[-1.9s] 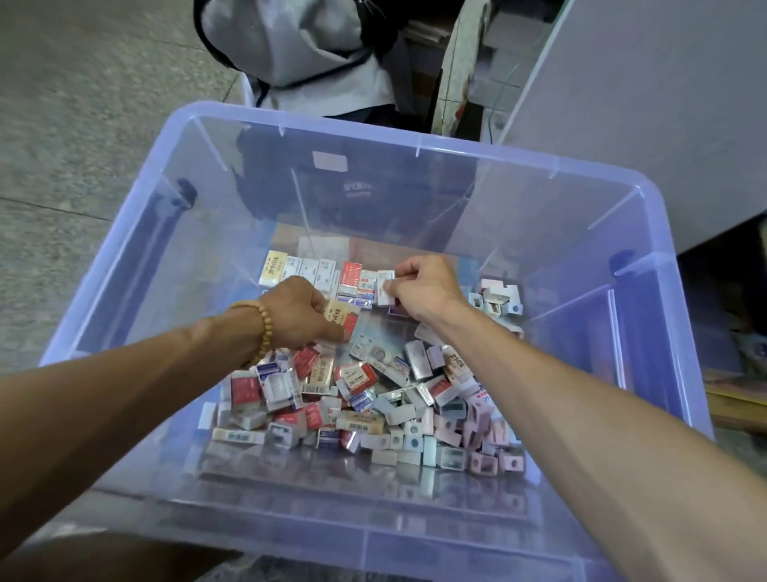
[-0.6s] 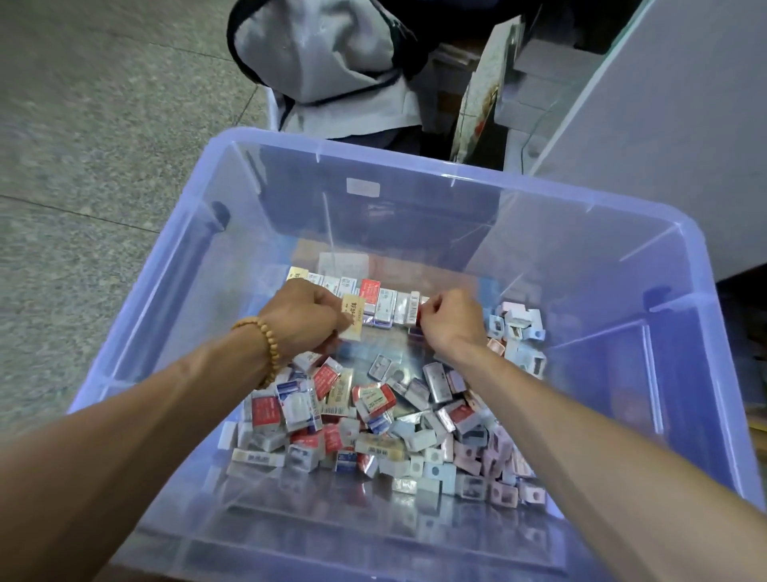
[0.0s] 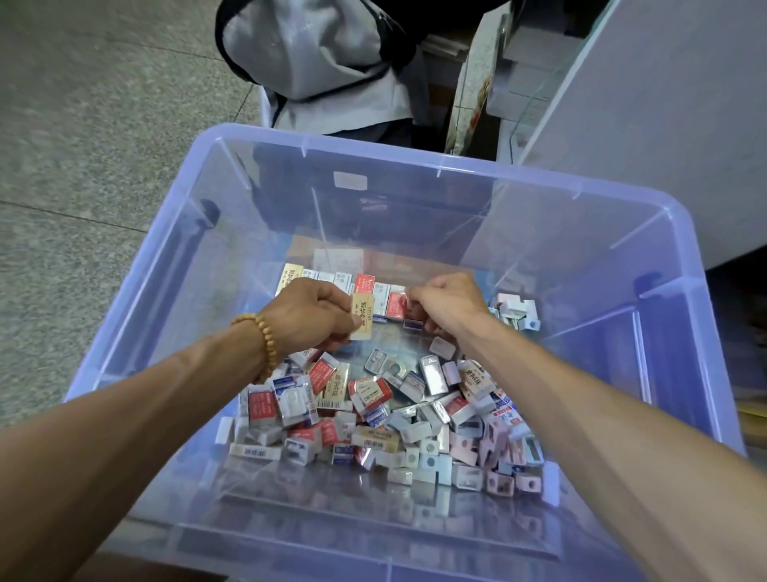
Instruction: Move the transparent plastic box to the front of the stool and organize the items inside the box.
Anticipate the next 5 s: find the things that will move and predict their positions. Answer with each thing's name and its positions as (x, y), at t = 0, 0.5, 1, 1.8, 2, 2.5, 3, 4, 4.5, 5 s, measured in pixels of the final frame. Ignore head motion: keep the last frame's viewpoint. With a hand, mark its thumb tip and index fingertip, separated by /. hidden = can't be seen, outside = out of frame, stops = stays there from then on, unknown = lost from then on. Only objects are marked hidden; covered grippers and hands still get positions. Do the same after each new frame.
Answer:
yellow eraser: (362, 316) (424, 309) (415, 301) stops
white eraser: hidden hidden hidden hidden hidden (433, 376) (434, 373) (430, 302) stops
blue, white and red eraser: hidden hidden hidden hidden hidden hidden hidden (409, 344) (404, 329) (401, 338)
white eraser with red band: hidden hidden hidden hidden hidden hidden (373, 380) (394, 347) (381, 353) (385, 358)
left hand: (357, 326)/(351, 317) (363, 310)/(364, 273) (363, 297)/(363, 277) (366, 305)/(363, 291) (363, 299)/(362, 289) (379, 406)/(405, 360) (378, 398)/(396, 365) (416, 359)/(408, 351) (399, 327)/(390, 326) (402, 337)/(396, 337)
right hand: (404, 294)/(410, 312) (423, 302)/(430, 318) (415, 303)/(419, 299) (394, 314)/(409, 294) (396, 306)/(411, 294) (436, 377)/(413, 373) (426, 379)/(416, 366) (442, 333)/(441, 318) (446, 306)/(443, 302) (466, 303)/(462, 298)

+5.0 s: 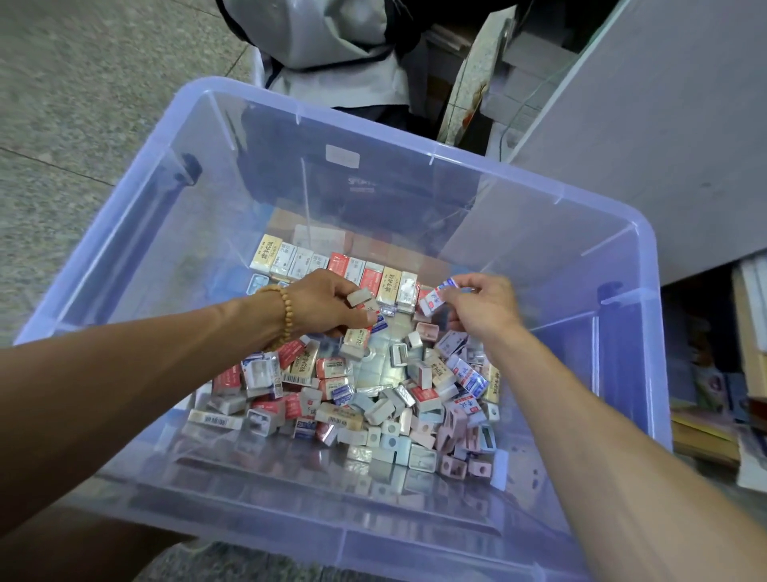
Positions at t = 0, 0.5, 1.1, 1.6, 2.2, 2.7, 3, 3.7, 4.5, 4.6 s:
blue, white and red eraser: (437, 296) (421, 301) stops
white eraser with red band: hidden hidden (417, 342) (388, 336) (290, 247) (280, 245) (286, 259) stops
blue, white and red eraser: (374, 320) (366, 319) (331, 319) (285, 345) (281, 333) (279, 328) (279, 327) (302, 304) (298, 267) (302, 264)
white eraser with red band: (356, 338) (348, 336) (305, 341) (255, 362) (256, 360) (253, 357) (253, 356) (276, 349) (289, 318) (290, 311)
left hand: (375, 320)/(369, 319) (367, 316)/(362, 318) (334, 319)/(320, 321) (284, 339)/(264, 341) (279, 325)/(252, 333) (278, 320)/(254, 329) (278, 319)/(256, 328) (289, 326)/(278, 317) (272, 305)/(274, 298) (276, 301)/(278, 293)
right hand: (440, 293)/(437, 289) (421, 302)/(427, 306) (397, 361)/(433, 360) (386, 340)/(384, 327) (289, 251)/(290, 254) (285, 250)/(286, 265) (291, 255)/(296, 267) (309, 300)/(312, 309) (287, 268)/(294, 290) (293, 304)/(297, 309)

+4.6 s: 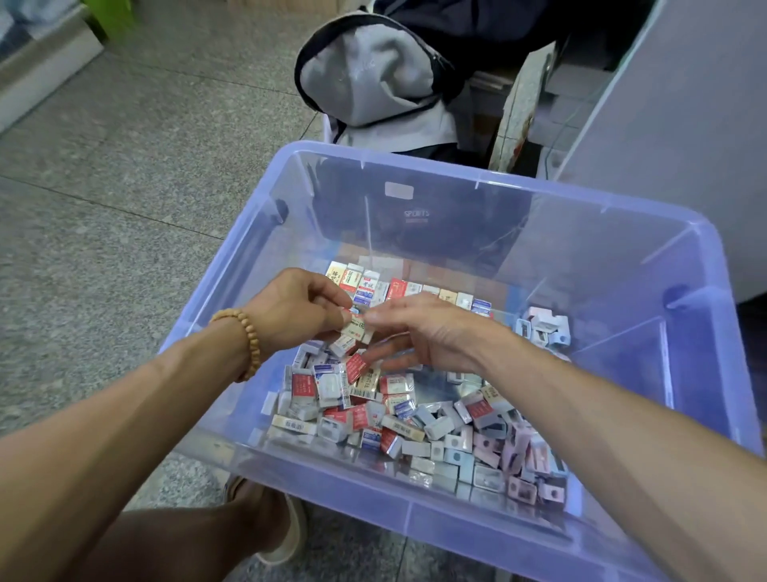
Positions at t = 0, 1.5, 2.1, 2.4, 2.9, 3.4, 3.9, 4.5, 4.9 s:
white eraser with red band: (356, 329) (404, 294) (383, 289) stops
red-sleeved eraser: (478, 409) (478, 409) (473, 409) (469, 395) (475, 368) (468, 345) (465, 340) (464, 382) (464, 376)
yellow eraser: hidden hidden hidden hidden (484, 395) (479, 373) (468, 370) hidden hidden
yellow eraser: (403, 428) (403, 428) (403, 428) (403, 428) (409, 419) (416, 419) (426, 421) (413, 386) (384, 352)
left hand: (344, 318)/(346, 312) (398, 311)/(395, 297) (393, 438)/(426, 380) (392, 422)/(418, 389) (406, 410)/(409, 399) (408, 415)/(410, 399) (415, 418)/(414, 399) (403, 393)/(416, 380) (374, 364)/(387, 350)
right hand: (358, 320)/(362, 325) (414, 308)/(416, 305) (473, 438)/(458, 399) (470, 422)/(458, 397) (483, 378)/(483, 379) (460, 345)/(478, 351) (466, 348)/(478, 357) (465, 377)/(479, 384) (457, 381)/(460, 363)

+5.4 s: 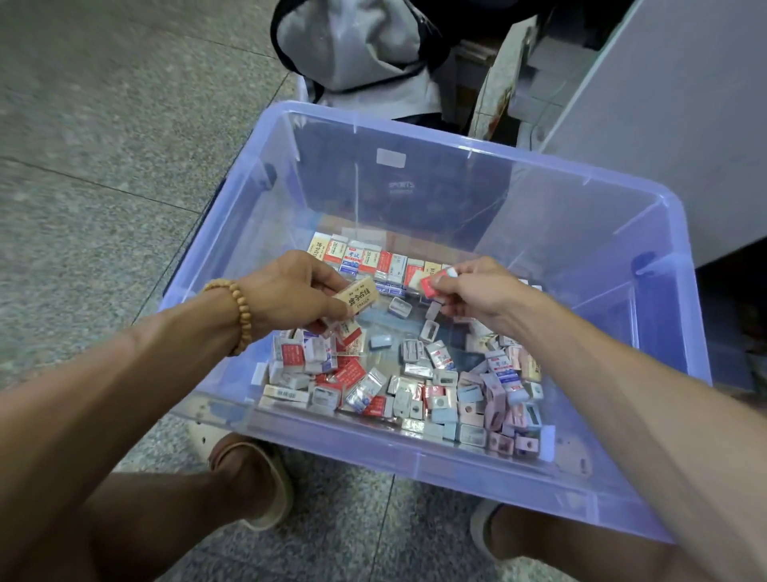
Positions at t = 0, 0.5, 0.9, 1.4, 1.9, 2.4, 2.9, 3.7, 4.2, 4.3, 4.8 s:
red-sleeved eraser: (433, 286) (389, 269) (405, 276) (402, 271) stops
yellow eraser: (356, 295) (352, 266) (352, 261) (354, 256) (408, 258) (430, 261) (421, 277) stops
blue, white and red eraser: hidden hidden hidden hidden (406, 283) (440, 285) (433, 287) (439, 285) (438, 281) stops
white eraser with red band: (348, 331) (349, 299) (351, 294) (357, 293) (414, 301) (432, 307) (373, 290) (368, 271) (413, 266) (431, 263) (462, 276)
white eraser with red band: hidden hidden hidden hidden hidden hidden (354, 298) (352, 283) (396, 281) (414, 278) (403, 276)
left hand: (347, 312)/(352, 300) (347, 287)/(350, 276) (349, 281)/(350, 272) (350, 280)/(350, 272) (404, 284)/(411, 280) (419, 305)/(422, 285) (363, 277)/(372, 274) (355, 263)/(360, 256) (399, 264)/(406, 253) (419, 262)/(422, 251) (406, 275)/(403, 259)
right hand: (426, 286)/(427, 291) (377, 270)/(389, 277) (414, 276)/(410, 275) (399, 281)/(401, 275) (411, 255)/(413, 275) (435, 257)/(426, 262) (426, 265)/(438, 282) (418, 295)/(429, 272) (415, 263)/(413, 266) (426, 278)/(428, 277) (456, 281)/(462, 285)

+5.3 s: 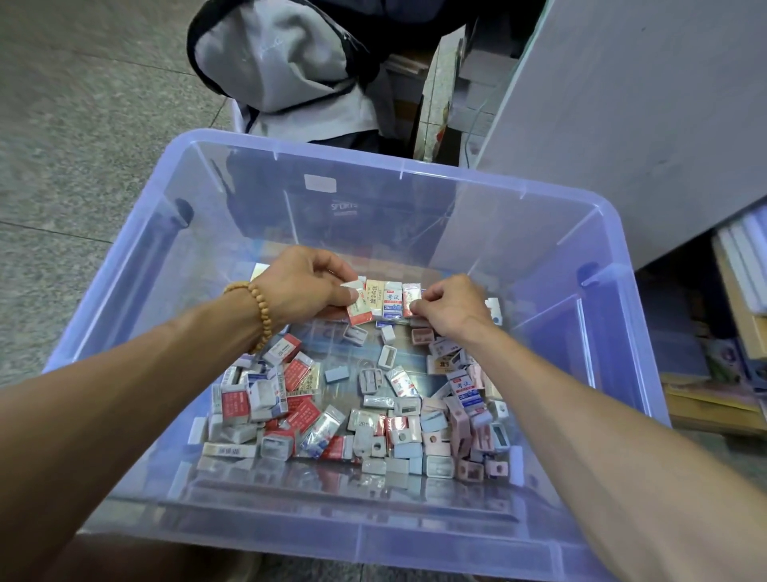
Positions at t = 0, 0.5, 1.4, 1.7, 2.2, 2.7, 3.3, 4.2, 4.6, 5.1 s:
white eraser with red band: (357, 304) (381, 290) (427, 301) (426, 301) (425, 307) (425, 307) (425, 307) (425, 307) hidden hidden
blue, white and red eraser: (401, 383) (401, 383) (401, 383) (401, 383) (401, 383) (401, 383) (392, 391) (378, 377) (286, 363) (268, 345)
yellow eraser: hidden hidden hidden hidden hidden hidden hidden (412, 376) (375, 328) (350, 306)
yellow eraser: hidden hidden hidden hidden hidden hidden hidden hidden (384, 357) (342, 332)
left hand: (355, 297)/(354, 285) (378, 286)/(373, 273) (368, 314)/(366, 286) (368, 306)/(365, 285) (385, 312)/(377, 293) (381, 412)/(400, 363) (372, 412)/(403, 372) (358, 389)/(370, 375) (270, 391)/(278, 378) (259, 376)/(259, 350)
right hand: (411, 302)/(414, 311) (391, 285)/(385, 294) (425, 301)/(425, 314) (420, 301)/(425, 313) (457, 299)/(451, 310) (456, 362)/(433, 339) (433, 374)/(423, 349) (411, 388)/(413, 379) (371, 336)/(381, 339) (344, 314)/(345, 312)

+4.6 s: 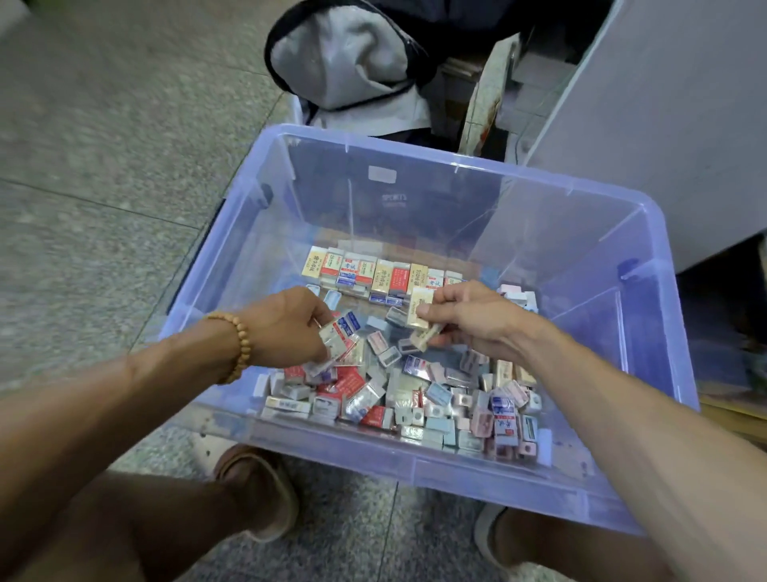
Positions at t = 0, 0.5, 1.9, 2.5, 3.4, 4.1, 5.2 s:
blue, white and red eraser: (340, 331) (325, 315) (316, 294) (315, 293) (342, 288) (344, 287) (360, 265)
yellow eraser: (421, 306) (399, 285) (314, 257) (314, 256) (314, 256) (314, 256) hidden
yellow eraser: (425, 335) (387, 310) (335, 242) (340, 248) (333, 255) (333, 255) hidden
left hand: (327, 352)/(334, 343) (318, 339)/(317, 318) (320, 307)/(315, 308) (323, 306)/(315, 306) (367, 300)/(341, 297) (346, 301)/(340, 299) (334, 266)/(349, 251)
right hand: (415, 314)/(425, 318) (391, 294)/(392, 292) (309, 257)/(326, 258) (328, 257)/(336, 274) (353, 290)/(353, 286) (354, 250)/(359, 273) (364, 287)/(365, 269)

